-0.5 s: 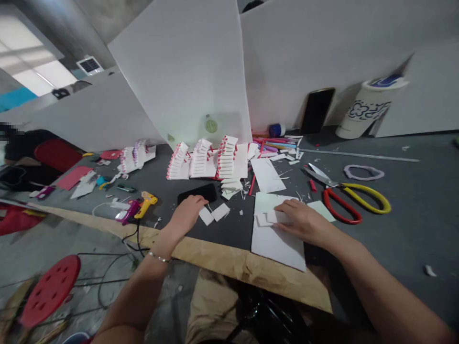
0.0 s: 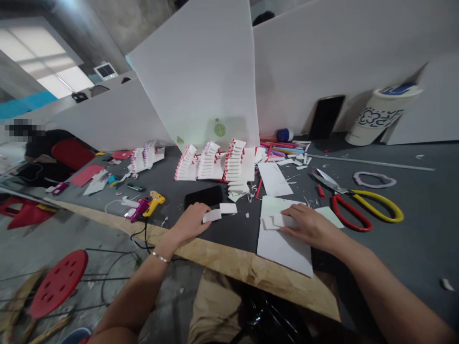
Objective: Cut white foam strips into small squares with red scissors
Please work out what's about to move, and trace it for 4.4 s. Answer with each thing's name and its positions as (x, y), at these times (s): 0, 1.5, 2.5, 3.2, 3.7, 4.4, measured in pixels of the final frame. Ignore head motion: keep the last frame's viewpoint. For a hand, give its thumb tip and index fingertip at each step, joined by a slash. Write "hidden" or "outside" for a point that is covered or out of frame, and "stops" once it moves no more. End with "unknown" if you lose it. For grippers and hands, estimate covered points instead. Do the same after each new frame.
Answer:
large white foam sheet: (285, 240) (285, 240) (285, 240) (279, 256) (286, 253) (286, 254)
small white foam piece: (212, 216) (240, 200) hidden hidden hidden hidden
small white foam piece: (228, 207) (249, 201) (244, 195) stops
left hand: (209, 221)/(210, 215) (242, 207)/(240, 196) (207, 209)/(208, 207) (276, 234)/(278, 208) (274, 209)/(273, 211) (279, 215)/(279, 217)
right hand: (282, 227)/(281, 219) (282, 226)/(281, 218) (274, 206)/(271, 194) (278, 211)/(280, 212) (292, 197)/(295, 211) (272, 186)/(270, 186)

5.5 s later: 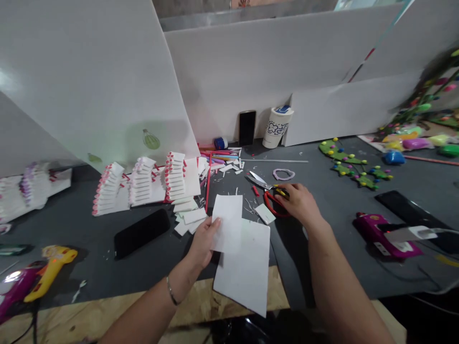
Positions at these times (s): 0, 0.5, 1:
red and yellow scissors: (271, 192) (274, 191) (297, 180)
white foam strip: (227, 223) (230, 216) (221, 208)
left hand: (224, 219)/(224, 221) (231, 230)/(227, 214) (218, 215)/(221, 212)
right hand: (278, 196)/(278, 189) (278, 198)/(280, 188) (285, 181)/(286, 173)

